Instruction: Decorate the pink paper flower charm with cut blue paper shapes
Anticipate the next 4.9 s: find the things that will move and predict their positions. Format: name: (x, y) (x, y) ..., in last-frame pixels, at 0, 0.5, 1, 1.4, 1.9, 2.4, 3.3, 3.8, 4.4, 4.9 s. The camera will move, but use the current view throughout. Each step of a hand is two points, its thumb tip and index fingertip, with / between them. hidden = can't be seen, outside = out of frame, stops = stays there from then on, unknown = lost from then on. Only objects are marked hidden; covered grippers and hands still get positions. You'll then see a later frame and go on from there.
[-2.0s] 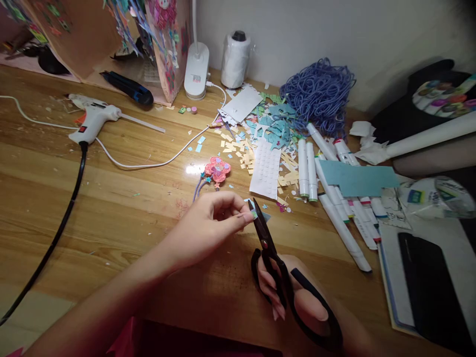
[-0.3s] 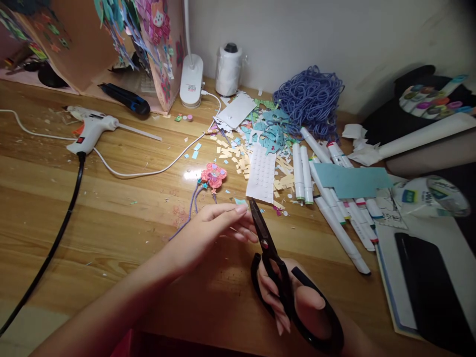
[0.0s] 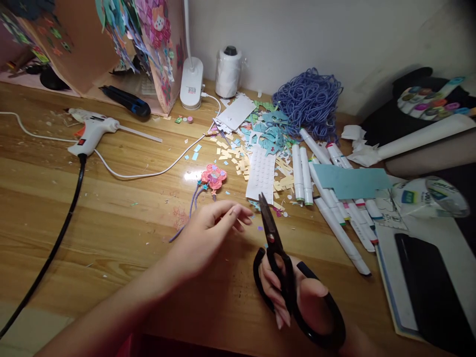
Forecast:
black scissors: (280, 260) (306, 237) (309, 227) (297, 233) (304, 227) (289, 240) (271, 262) stops
blue paper scrap with cut-out holes: (247, 207) (255, 208) (264, 210) (273, 229) (269, 224) (256, 225) (248, 217) stops
left hand: (242, 209)/(253, 217) (240, 223)/(261, 207) (254, 212)/(253, 209) (265, 234)/(257, 227) (250, 216)/(249, 221) (268, 227)/(255, 236) (260, 219)/(250, 224) (258, 218)/(248, 224) (257, 220)/(248, 225) (259, 220)/(252, 227)
right hand: (321, 289)/(274, 286) (320, 233)/(292, 260) (277, 223)/(281, 235) (270, 230)/(273, 231) (273, 229)/(280, 234) (289, 244)/(264, 253) (327, 303)/(256, 288) unknown

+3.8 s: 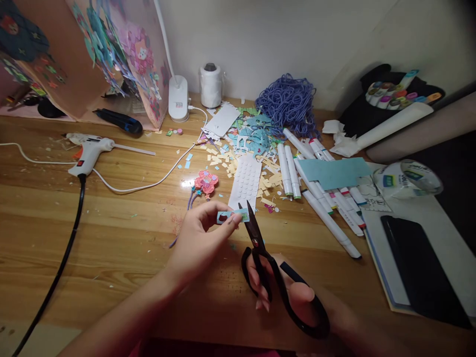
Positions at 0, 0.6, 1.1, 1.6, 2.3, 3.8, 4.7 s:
blue paper scrap with cut-out holes: (233, 216) (233, 217) (234, 217) (239, 220) (232, 221) (229, 208) (231, 203)
left hand: (245, 215)/(237, 222) (244, 217)/(238, 223) (245, 217)/(241, 224) (247, 220)/(243, 229) (247, 221)/(239, 225) (230, 203)/(224, 196) (242, 213)/(233, 230)

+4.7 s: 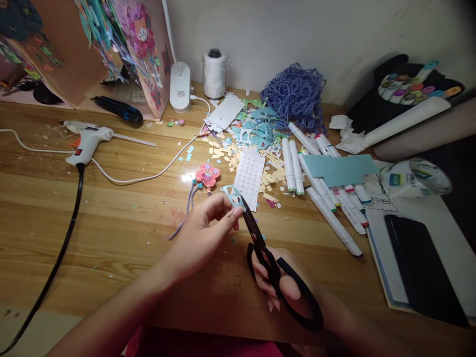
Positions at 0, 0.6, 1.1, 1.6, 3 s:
blue paper scrap with cut-out holes: (233, 196) (241, 191) (243, 197) (244, 195) (250, 205)
left hand: (244, 207)/(234, 224) (234, 203)/(234, 217) (232, 198)/(230, 212) (236, 202)/(236, 219) (241, 208)/(239, 226)

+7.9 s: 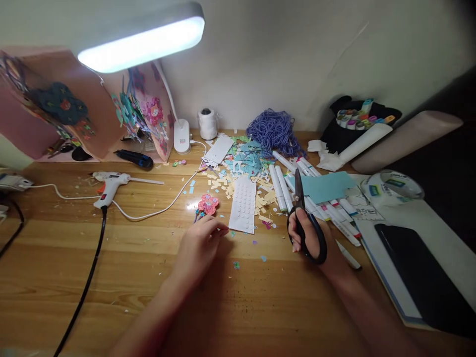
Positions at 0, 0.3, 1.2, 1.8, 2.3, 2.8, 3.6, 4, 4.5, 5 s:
white hot glue gun: (111, 183) (111, 183) (111, 183) (111, 183) (111, 183) (111, 183) (199, 258) (225, 245) (226, 246) (210, 257)
left hand: (221, 230)/(228, 235) (219, 221)/(221, 218) (191, 249)/(196, 241) (188, 253)/(192, 248) (155, 240)/(166, 237) (88, 234)/(94, 240) (172, 325)/(164, 321) (150, 247)/(154, 249) (161, 240)/(162, 243) (153, 240)/(156, 243)
right hand: (293, 209)/(291, 230) (296, 207)/(299, 222) unknown

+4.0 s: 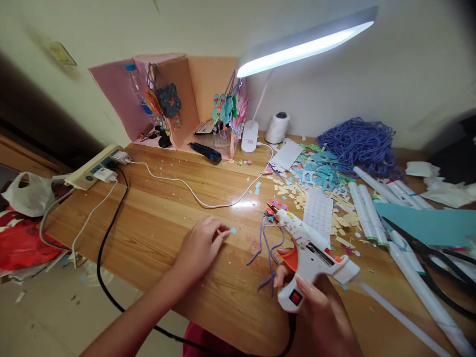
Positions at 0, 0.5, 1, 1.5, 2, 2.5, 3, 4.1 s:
white hot glue gun: (311, 256) (313, 257) (288, 262) (285, 263) (288, 262) (288, 264) (288, 264) (186, 175)
small blue paper cutout: (233, 230) (234, 231) (231, 229) (233, 229) (235, 230) (235, 230) (235, 230) (176, 247)
left hand: (227, 233)/(228, 237) (233, 230)/(233, 232) (229, 228)/(228, 231) (232, 228)/(229, 232) (234, 229)/(231, 233) (234, 230)/(232, 234) (234, 229)/(232, 233) (176, 245)/(179, 260)
right hand: (295, 269)/(281, 288) (294, 268)/(281, 289) (279, 276)/(268, 304) (273, 280)/(273, 311) (276, 280)/(276, 311) (276, 283)/(279, 317) (276, 284)/(280, 319) (186, 187)/(189, 197)

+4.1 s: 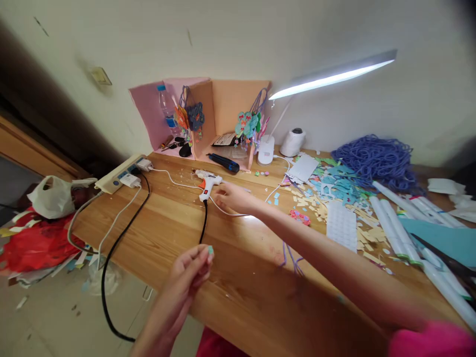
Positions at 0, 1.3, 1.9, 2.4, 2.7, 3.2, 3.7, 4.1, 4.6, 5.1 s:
white hot glue gun: (208, 182) (212, 181) (212, 181) (212, 181) (212, 181) (212, 181) (212, 181) (213, 179) (421, 314) (473, 338)
small blue paper cutout: (210, 250) (317, 238) (286, 232) stops
left hand: (211, 247)/(211, 264) (312, 280)/(310, 263) (309, 287)/(296, 251) (308, 287)/(296, 251) (306, 287)/(296, 252) (307, 286)/(297, 251) (237, 224)/(234, 213) (218, 188)/(211, 194) (407, 353)/(400, 343) (332, 259)/(332, 262)
right hand: (214, 193)/(215, 203) (322, 237)/(325, 242) (289, 228)/(293, 233) (292, 228)/(293, 232) (293, 227)/(294, 231) (291, 231)/(285, 234) (360, 264)/(378, 292) (367, 281)/(387, 312) (392, 328)/(373, 317) (428, 329)/(399, 314)

